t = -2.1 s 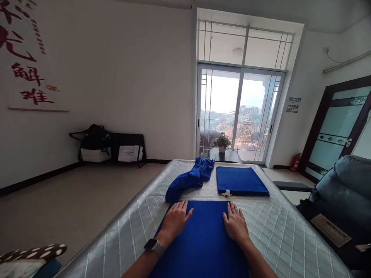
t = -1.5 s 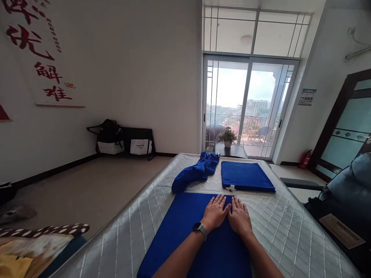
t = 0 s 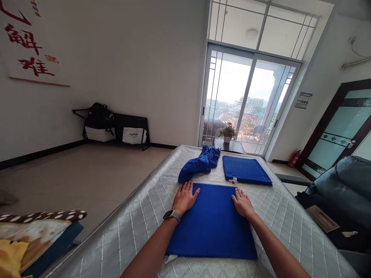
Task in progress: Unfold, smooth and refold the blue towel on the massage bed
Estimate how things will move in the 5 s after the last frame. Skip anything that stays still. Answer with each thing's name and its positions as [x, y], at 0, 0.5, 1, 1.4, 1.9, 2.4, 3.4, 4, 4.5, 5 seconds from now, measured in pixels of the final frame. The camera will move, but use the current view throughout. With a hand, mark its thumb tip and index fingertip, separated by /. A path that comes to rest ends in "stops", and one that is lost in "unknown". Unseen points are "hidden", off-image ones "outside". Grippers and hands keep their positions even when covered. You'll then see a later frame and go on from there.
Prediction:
left hand: [199, 190]/[193, 182] [199, 190]/[192, 182] [222, 200]/[216, 187] [236, 206]/[231, 195] [198, 201]/[192, 190] [194, 200]/[188, 190] [194, 201]/[189, 191] [191, 201]/[185, 191] [232, 220]/[231, 204] [216, 219]/[214, 204]
right hand: [234, 197]/[237, 189] [235, 205]/[238, 196] [236, 204]/[239, 195] [237, 205]/[239, 196] [235, 205]/[239, 195] [236, 205]/[239, 195] [233, 213]/[239, 203] stops

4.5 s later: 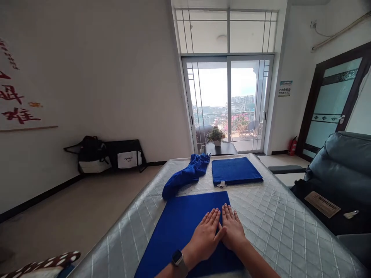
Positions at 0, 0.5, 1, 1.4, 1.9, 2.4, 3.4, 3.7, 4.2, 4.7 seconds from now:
left hand: [217, 229]/[217, 211] [201, 232]/[199, 215] [173, 236]/[170, 218] [174, 234]/[170, 219] [173, 236]/[171, 219] [177, 235]/[170, 219] [170, 257]/[168, 232] [169, 258]/[164, 234] [169, 258]/[165, 234] outside/[224, 243]
right hand: [219, 223]/[223, 208] [218, 220]/[223, 207] [217, 220]/[223, 207] [216, 221]/[224, 207] [216, 227]/[223, 212] [217, 230]/[224, 215] [218, 231]/[224, 215] [218, 232]/[224, 215] [220, 251]/[226, 231] [222, 252]/[224, 233]

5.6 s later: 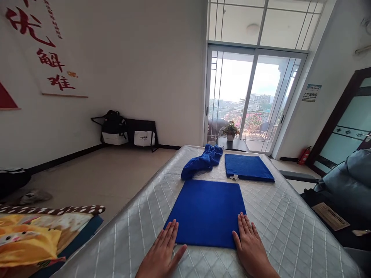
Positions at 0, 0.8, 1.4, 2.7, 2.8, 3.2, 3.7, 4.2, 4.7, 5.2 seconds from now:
left hand: [182, 249]/[178, 224] [178, 246]/[170, 225] [240, 221]/[238, 204] [193, 200]/[187, 189] [193, 200]/[187, 190] [193, 200]/[186, 189] [239, 202]/[235, 192] [199, 193]/[193, 186] [197, 193]/[190, 185] [196, 194]/[191, 185]
right hand: [234, 232]/[238, 217] [231, 214]/[236, 203] [234, 218]/[233, 205] [231, 197]/[235, 188] [231, 198]/[235, 189] [232, 198]/[235, 190] [234, 201]/[234, 191] [233, 199]/[235, 191] [231, 194]/[233, 185] [231, 191]/[234, 184]

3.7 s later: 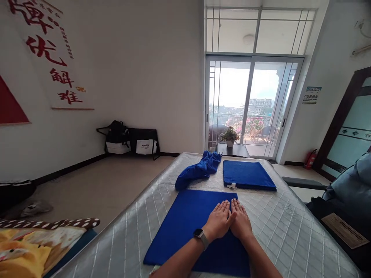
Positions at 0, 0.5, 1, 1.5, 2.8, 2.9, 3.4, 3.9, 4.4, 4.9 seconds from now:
left hand: [234, 215]/[231, 203] [192, 205]/[187, 196] [190, 205]/[183, 195] [189, 206]/[185, 195] [189, 197]/[186, 190] [190, 197]/[186, 190] [190, 196]/[185, 189] [204, 190]/[195, 191] [228, 203]/[224, 195] [193, 199]/[189, 191]
right hand: [230, 213]/[230, 202] [229, 211]/[232, 201] [227, 205]/[230, 195] [227, 201]/[231, 193] stops

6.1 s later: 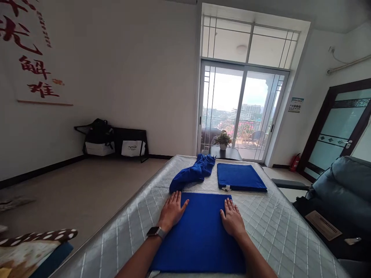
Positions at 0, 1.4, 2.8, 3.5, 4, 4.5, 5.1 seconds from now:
left hand: [189, 201]/[181, 192] [189, 204]/[185, 195] [227, 206]/[223, 199] [186, 205]/[178, 197] [184, 203]/[176, 195] [223, 231]/[221, 215] [176, 227]/[173, 212]
right hand: [222, 211]/[226, 201] [223, 211]/[226, 201] [225, 206]/[225, 196] [224, 204]/[226, 195] [223, 220]/[227, 208] stops

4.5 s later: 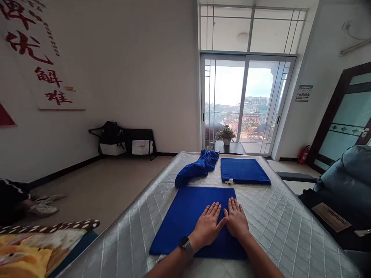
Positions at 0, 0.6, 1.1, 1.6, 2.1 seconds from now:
left hand: [225, 222]/[223, 207] [182, 218]/[179, 205] [181, 220]/[180, 206] [230, 233]/[229, 214] [193, 237]/[193, 217]
right hand: [226, 212]/[229, 201] [226, 211]/[230, 200] [224, 227]/[230, 214] [227, 231]/[229, 215] [226, 228]/[231, 214]

